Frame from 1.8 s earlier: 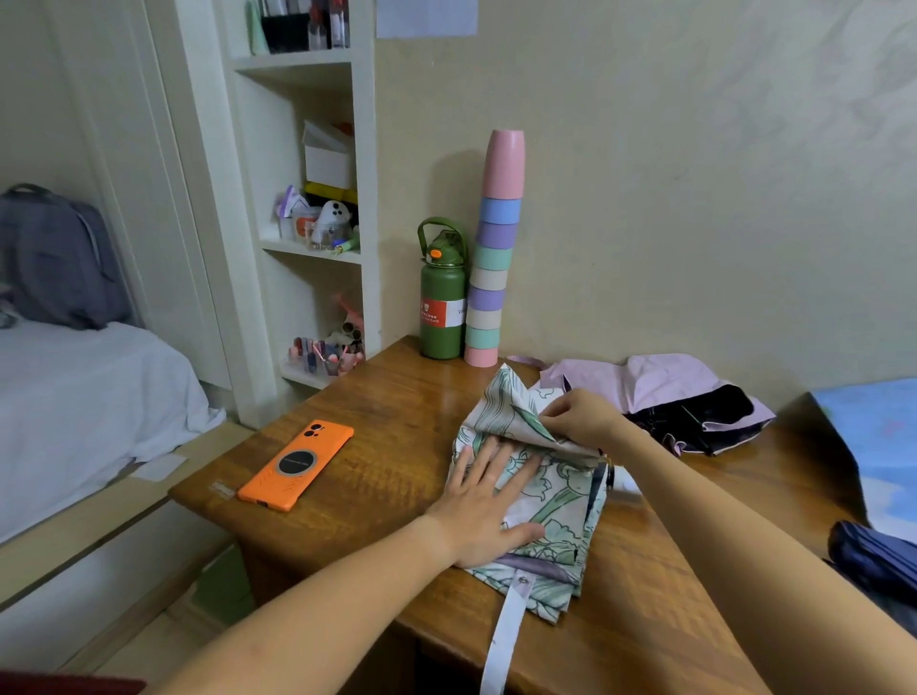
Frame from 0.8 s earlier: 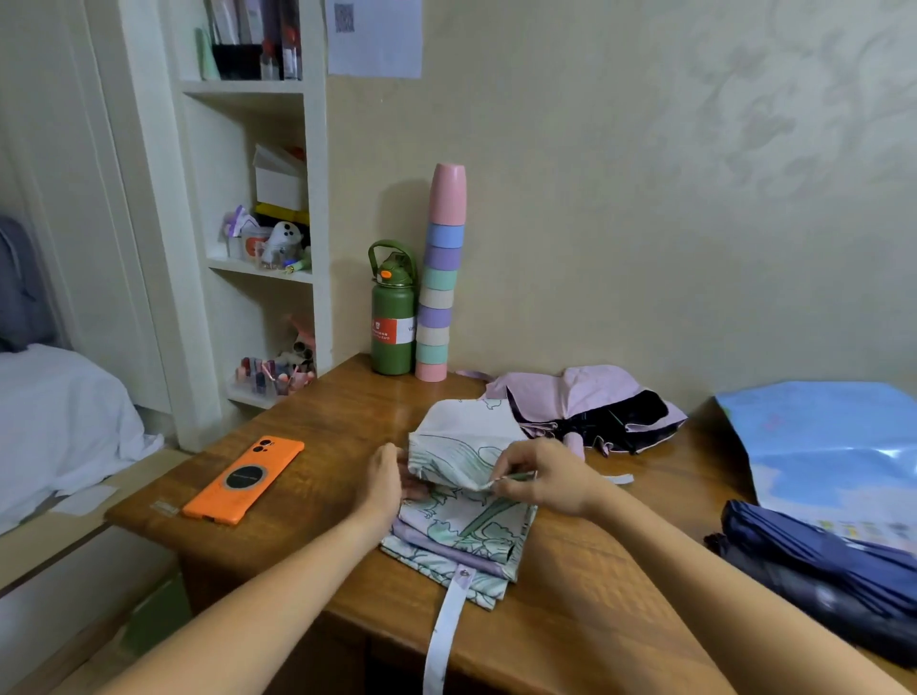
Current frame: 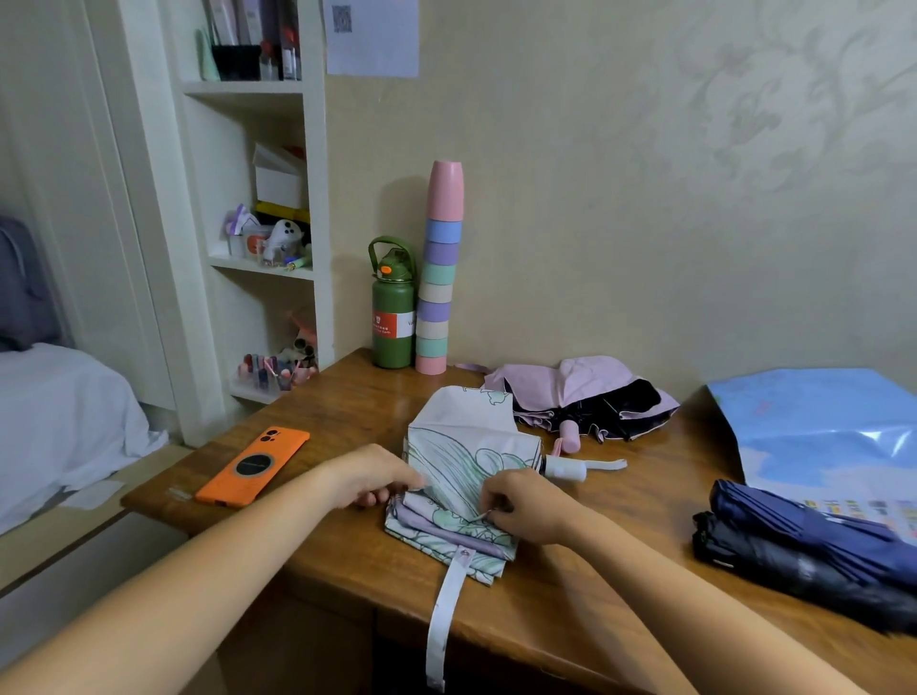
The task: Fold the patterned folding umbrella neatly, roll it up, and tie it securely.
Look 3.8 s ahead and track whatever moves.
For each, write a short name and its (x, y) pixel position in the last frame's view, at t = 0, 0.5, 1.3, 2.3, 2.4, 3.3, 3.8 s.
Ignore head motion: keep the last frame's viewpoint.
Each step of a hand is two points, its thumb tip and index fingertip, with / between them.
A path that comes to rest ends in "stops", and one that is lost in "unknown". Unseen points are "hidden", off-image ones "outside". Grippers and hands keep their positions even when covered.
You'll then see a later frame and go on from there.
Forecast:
left hand: (422, 482)/(406, 486) (426, 439)/(412, 423) (471, 499)/(487, 450) (468, 490)/(474, 442) (450, 449)/(446, 422) (428, 463)/(413, 459) (428, 447)/(426, 460)
right hand: (496, 511)/(487, 513) (483, 519)/(507, 526) (523, 426)/(531, 438) (491, 384)/(498, 356) (488, 406)/(493, 373) (507, 472)/(505, 463) (509, 498)/(529, 473)

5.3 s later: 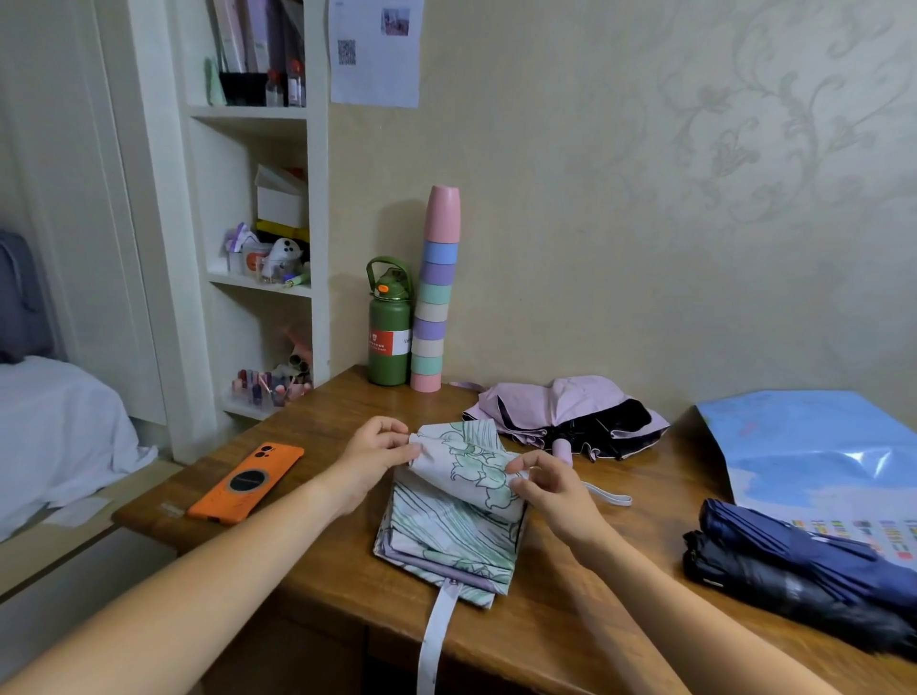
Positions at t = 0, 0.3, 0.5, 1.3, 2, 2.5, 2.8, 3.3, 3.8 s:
left hand: (421, 452)/(409, 435) (426, 462)/(414, 434) (418, 436)/(411, 414) (398, 487)/(420, 410) (407, 459)/(399, 434) (422, 462)/(418, 446) (407, 459)/(400, 438) (469, 471)/(473, 433) (473, 500)/(469, 450)
right hand: (509, 478)/(509, 474) (512, 471)/(513, 457) (511, 471)/(509, 464) (444, 464)/(445, 466) (434, 517)/(431, 515) (483, 542)/(483, 519) (500, 527)/(500, 527) (489, 561)/(483, 561) (500, 454)/(518, 458)

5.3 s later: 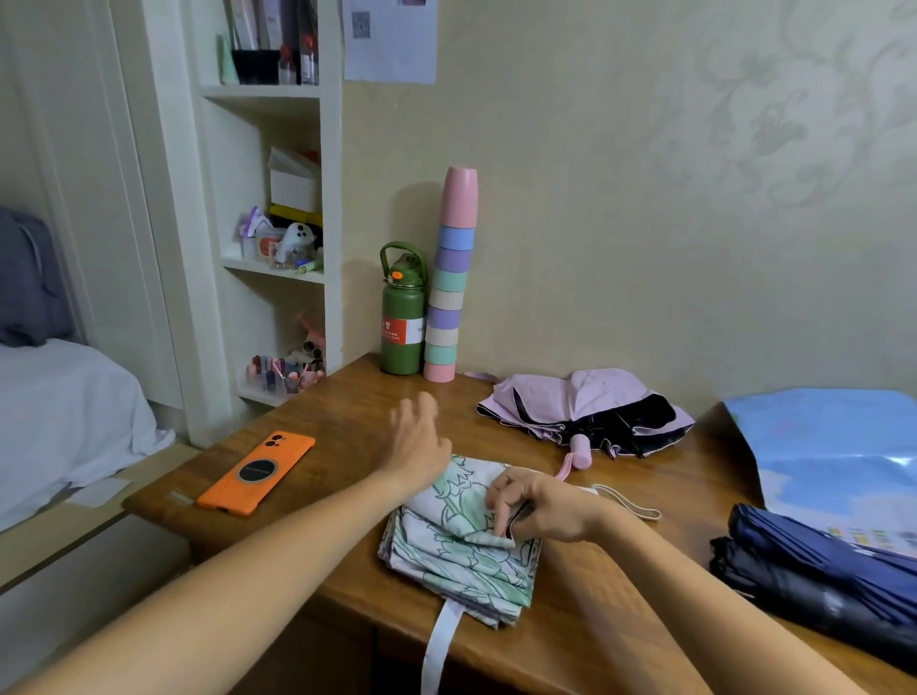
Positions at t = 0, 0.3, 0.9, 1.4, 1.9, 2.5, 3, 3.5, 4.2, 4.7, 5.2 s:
white and green patterned folding umbrella: (466, 527) (469, 533) (469, 532) (471, 519) (477, 506) (476, 505) (477, 509) (475, 507) (480, 487) (486, 492) (487, 482)
left hand: (438, 433)/(435, 409) (470, 484)/(479, 455) (471, 489)/(461, 443) (454, 479)/(459, 438) (464, 467)/(461, 439) (465, 468)/(462, 440) (466, 472)/(461, 437) (475, 493)/(462, 462) (467, 483)/(456, 446) (455, 478)/(465, 445) (455, 496)/(451, 473)
right hand: (515, 533)/(493, 532) (514, 554)/(494, 555) (473, 479)/(482, 468) (481, 495)/(466, 462) (463, 559)/(459, 531) (466, 554)/(458, 532) (495, 464)/(499, 455) (489, 498)/(506, 471) (493, 486)/(508, 444) (515, 503)/(520, 474) (519, 470)/(519, 436)

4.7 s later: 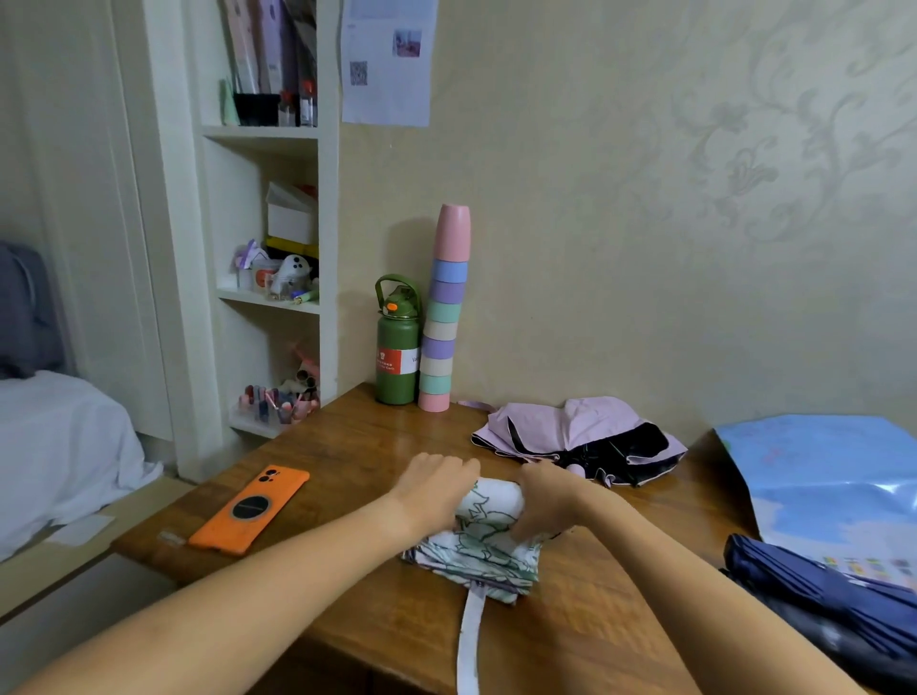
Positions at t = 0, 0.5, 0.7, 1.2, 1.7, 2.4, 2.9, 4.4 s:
white and green patterned folding umbrella: (483, 526) (484, 516) (488, 510) (490, 492) (506, 510) (499, 512) (496, 499) (467, 460)
left hand: (452, 512)/(462, 479) (452, 531)/(448, 507) (460, 514)/(462, 477) (463, 505)/(463, 472) (472, 526)/(484, 469) (476, 541)/(468, 519) (475, 537)/(463, 517) (468, 503)/(462, 492)
right hand: (512, 538)/(517, 507) (516, 503)/(515, 469) (517, 505)/(519, 474) (500, 514)/(507, 454) (523, 532)/(536, 505) (519, 538)/(533, 508) (516, 522)/(516, 478) (497, 454)/(495, 475)

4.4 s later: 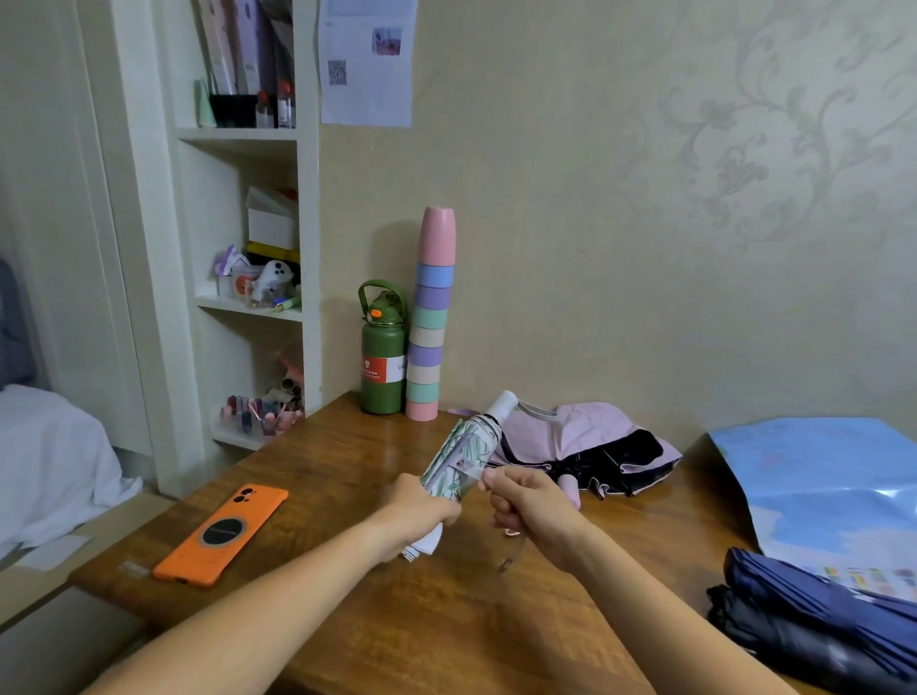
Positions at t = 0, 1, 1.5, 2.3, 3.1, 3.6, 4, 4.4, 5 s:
white and green patterned folding umbrella: (453, 476) (493, 489) (455, 488) (459, 505) (462, 504) (469, 501) (464, 506) (463, 509) (506, 539)
left hand: (454, 522)/(449, 510) (492, 525)/(468, 498) (463, 512)/(450, 512) (478, 530)/(482, 534) (491, 517)/(467, 478) (495, 526)/(473, 487) (486, 526)/(475, 494) (501, 502)/(479, 493) (534, 556)/(509, 523)
right hand: (485, 470)/(483, 492) (485, 468)/(495, 493) (490, 485)/(490, 506) (476, 509)/(475, 518) (481, 494)/(499, 498) (483, 490)/(498, 508) (486, 507)/(487, 510) (489, 513)/(487, 514) (553, 483)/(539, 481)

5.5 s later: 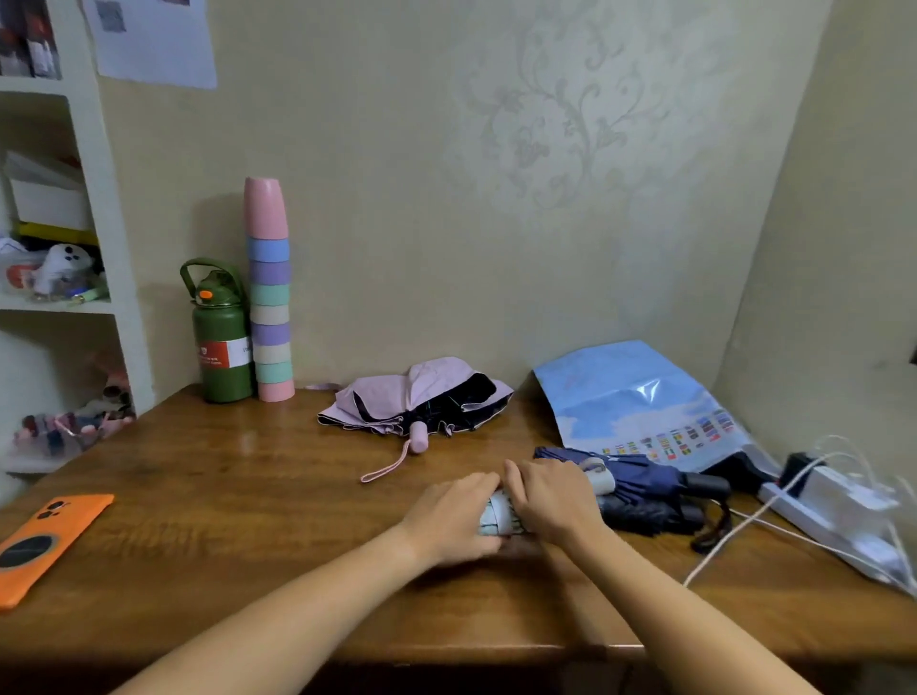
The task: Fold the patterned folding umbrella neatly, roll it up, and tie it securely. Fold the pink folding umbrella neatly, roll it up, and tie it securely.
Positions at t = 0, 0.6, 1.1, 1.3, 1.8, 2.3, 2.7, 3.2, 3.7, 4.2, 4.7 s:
white and green patterned folding umbrella: (504, 513) (603, 526) (590, 532) stops
pink folding umbrella with black lining: (418, 398) (418, 398) (418, 398) (418, 398) (421, 395) (317, 453) (314, 474) (311, 484) (301, 484) (294, 461) (325, 443)
left hand: (502, 536)/(495, 495) (616, 545)/(609, 489) (480, 503)/(492, 487) (396, 475)/(406, 470) (334, 446)/(337, 449) (286, 440)/(296, 442) (300, 464)/(295, 480) (266, 451)/(273, 511) (268, 418)/(301, 487) (308, 435)/(300, 425) (313, 427)/(308, 420)
right hand: (509, 462)/(523, 492) (623, 528)/(619, 508) (520, 474)/(521, 475) (449, 444)/(451, 436) (407, 435)/(419, 434) (398, 487)/(399, 469) (368, 413)/(365, 409) (307, 447)/(359, 437) (311, 475)/(332, 458) (309, 512)/(316, 470) (320, 467)/(338, 420)

